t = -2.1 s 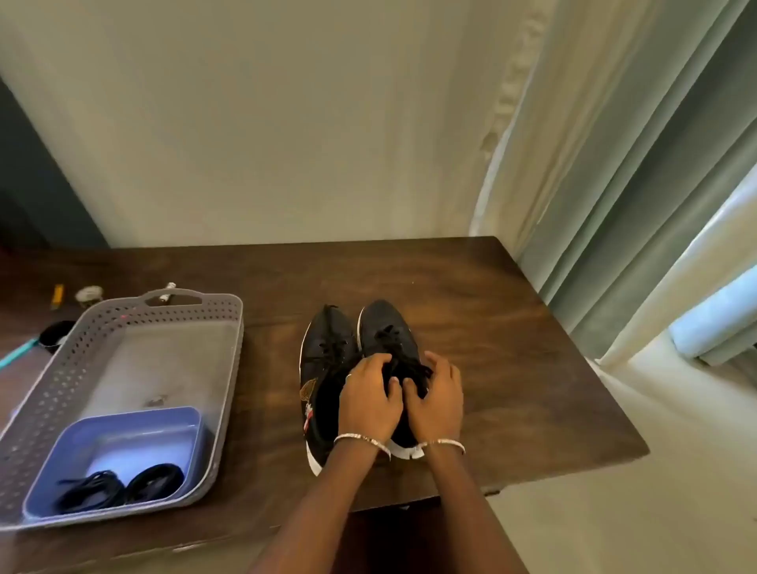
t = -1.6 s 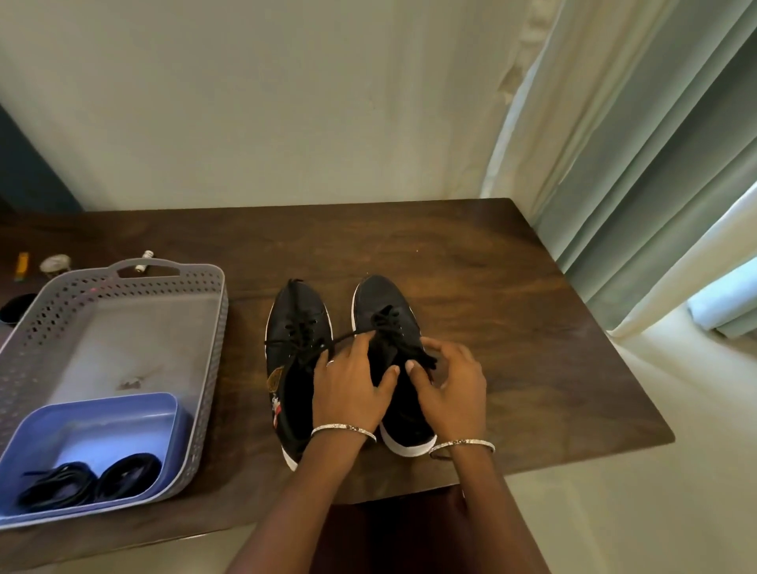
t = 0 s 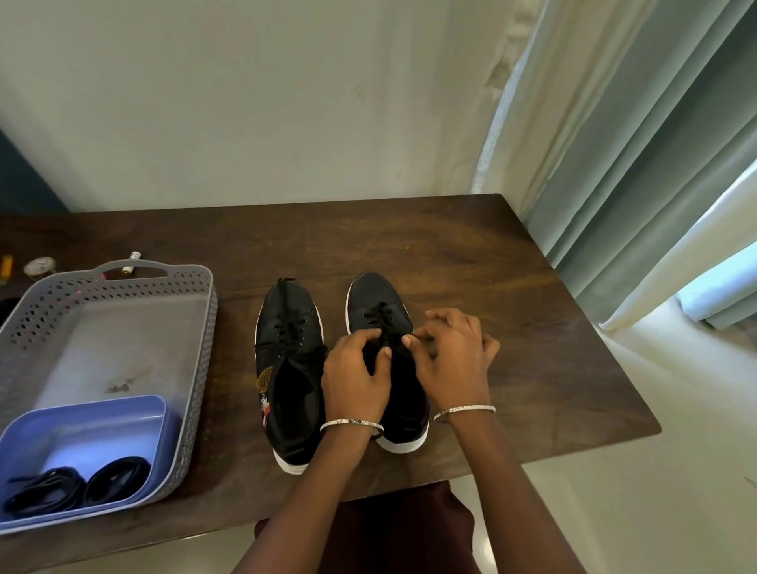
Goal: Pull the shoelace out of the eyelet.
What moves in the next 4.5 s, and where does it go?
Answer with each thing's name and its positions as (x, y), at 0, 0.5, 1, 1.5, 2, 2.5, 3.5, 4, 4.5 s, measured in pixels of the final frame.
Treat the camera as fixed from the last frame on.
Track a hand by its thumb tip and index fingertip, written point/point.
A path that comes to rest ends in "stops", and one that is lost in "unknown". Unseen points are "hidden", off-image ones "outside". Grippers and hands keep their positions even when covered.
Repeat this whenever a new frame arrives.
black sneaker with white sole: (390, 360) (388, 358) (387, 359) (388, 359) (395, 383) stops
black shoelace: (387, 329) (400, 319) (399, 323) (383, 319) (397, 352) (413, 368) (394, 345) (396, 343) (414, 347)
left hand: (383, 345)/(377, 328) (376, 327)/(375, 321) (339, 326)/(341, 326) (372, 335)/(342, 311) (388, 375)/(389, 360) (382, 358)/(389, 356) (380, 356)/(378, 360) (376, 357)/(376, 361) (373, 356)/(374, 361)
right hand: (408, 336)/(411, 339) (430, 309)/(434, 325) (479, 352)/(493, 344) (406, 330)/(409, 337) (436, 355)/(428, 369) (475, 370)/(479, 380) (404, 367)/(401, 352) (408, 358)/(407, 348) (458, 327)/(448, 332)

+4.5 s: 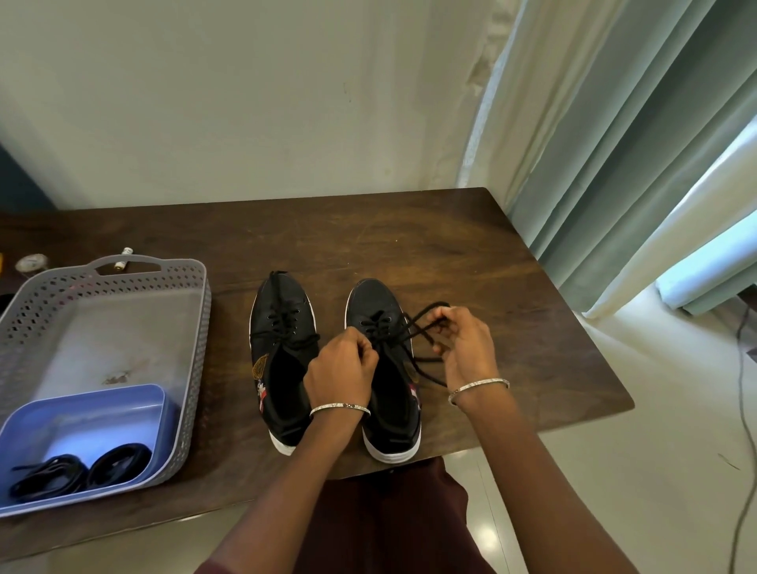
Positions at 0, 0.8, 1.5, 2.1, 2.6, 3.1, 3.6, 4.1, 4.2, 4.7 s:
black shoelace: (402, 331) (388, 333) (410, 351) (420, 353) (385, 336) (372, 335) (383, 336) (408, 342) (409, 343) (372, 320)
left hand: (363, 342)/(365, 346) (384, 340)/(382, 340) (373, 338)/(373, 336) (349, 309)/(363, 314) (357, 302)/(365, 284) (332, 300)/(341, 261) (326, 309)/(341, 319) (407, 326)/(397, 331) (406, 340)/(396, 338) (355, 260)/(366, 264)
right hand: (443, 312)/(434, 316) (380, 371)/(402, 369) (435, 342)/(442, 341) (555, 309)/(545, 327) (386, 371)/(406, 356) (412, 380)/(408, 361) (418, 374)/(408, 360) stops

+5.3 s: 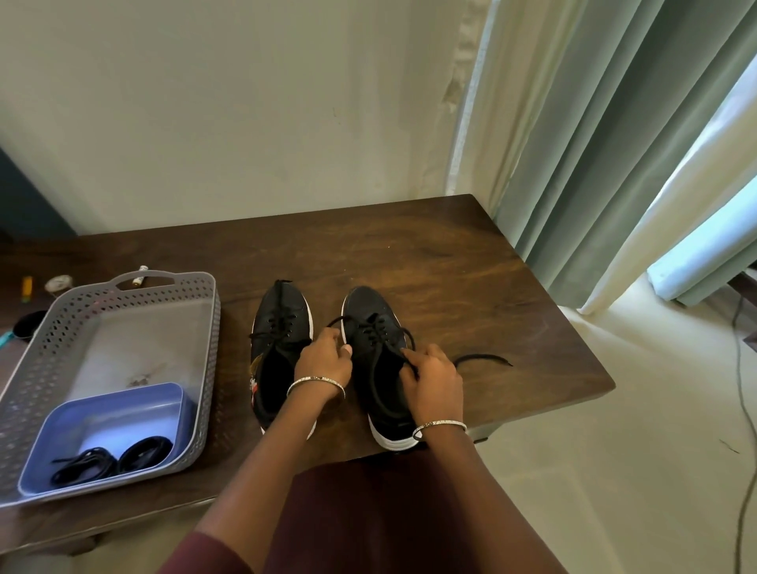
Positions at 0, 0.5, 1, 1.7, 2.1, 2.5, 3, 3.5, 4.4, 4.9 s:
left hand: (345, 346)/(338, 335) (374, 357)/(366, 358) (361, 357)/(362, 363) (365, 356)/(364, 355) (365, 349)/(364, 356) (363, 353)/(364, 358) stops
right hand: (407, 362)/(402, 347) (384, 343)/(377, 331) (396, 333)/(398, 337) (402, 340)/(401, 341) (381, 346)/(384, 346) (416, 330)/(421, 321) (413, 328)/(412, 330) (377, 351)/(368, 317) (389, 343)/(388, 320) (408, 321)/(406, 322)

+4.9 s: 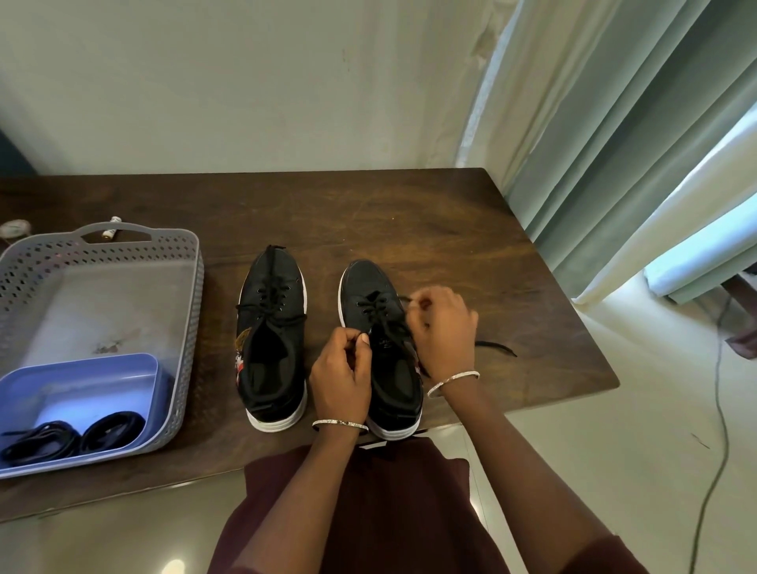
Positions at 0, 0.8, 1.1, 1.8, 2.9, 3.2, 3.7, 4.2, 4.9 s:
left hand: (360, 335)/(360, 342) (381, 327)/(379, 319) (365, 315)/(362, 314) (360, 298)/(363, 303) (362, 310)/(353, 287) (388, 325)/(389, 323) (367, 312)/(367, 297) (349, 304)/(358, 310) (362, 303)/(364, 306)
right hand: (415, 303)/(413, 304) (404, 343)/(406, 342) stops

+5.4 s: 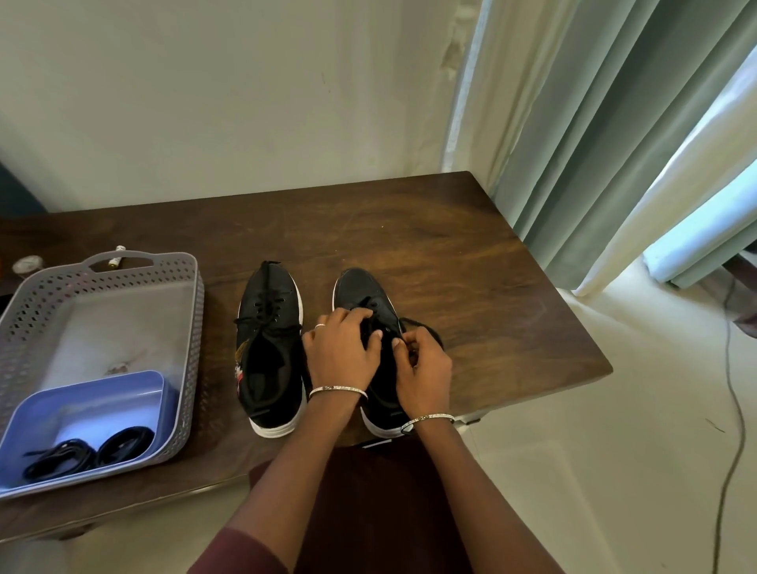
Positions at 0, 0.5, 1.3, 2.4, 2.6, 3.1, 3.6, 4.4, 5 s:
black shoelace: (374, 318) (365, 319) (353, 320) (374, 316) (372, 314) (369, 311) (363, 317) (358, 315) (352, 315)
left hand: (374, 327)/(369, 309) (347, 313)/(350, 314) (322, 295)/(339, 303) (368, 306)/(370, 296) (357, 304)/(362, 310) (357, 299)/(361, 286) (337, 309)/(348, 313) (336, 290)/(343, 292) (375, 342)/(360, 331)

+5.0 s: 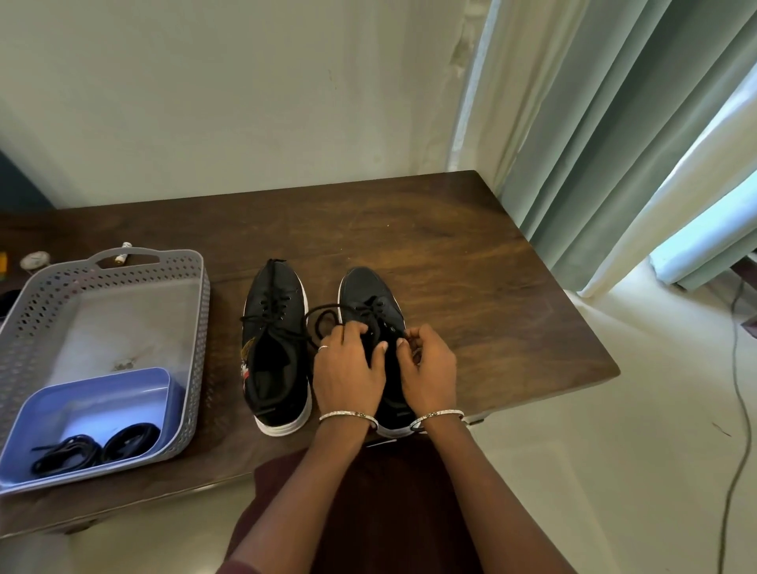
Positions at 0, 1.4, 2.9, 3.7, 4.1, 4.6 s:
left hand: (381, 341)/(366, 330) (353, 334)/(350, 338) stops
right hand: (401, 340)/(401, 339) (381, 311)/(383, 315) (399, 304)/(396, 308) (413, 315)/(410, 320) (367, 330)/(368, 317) (415, 326)/(416, 329)

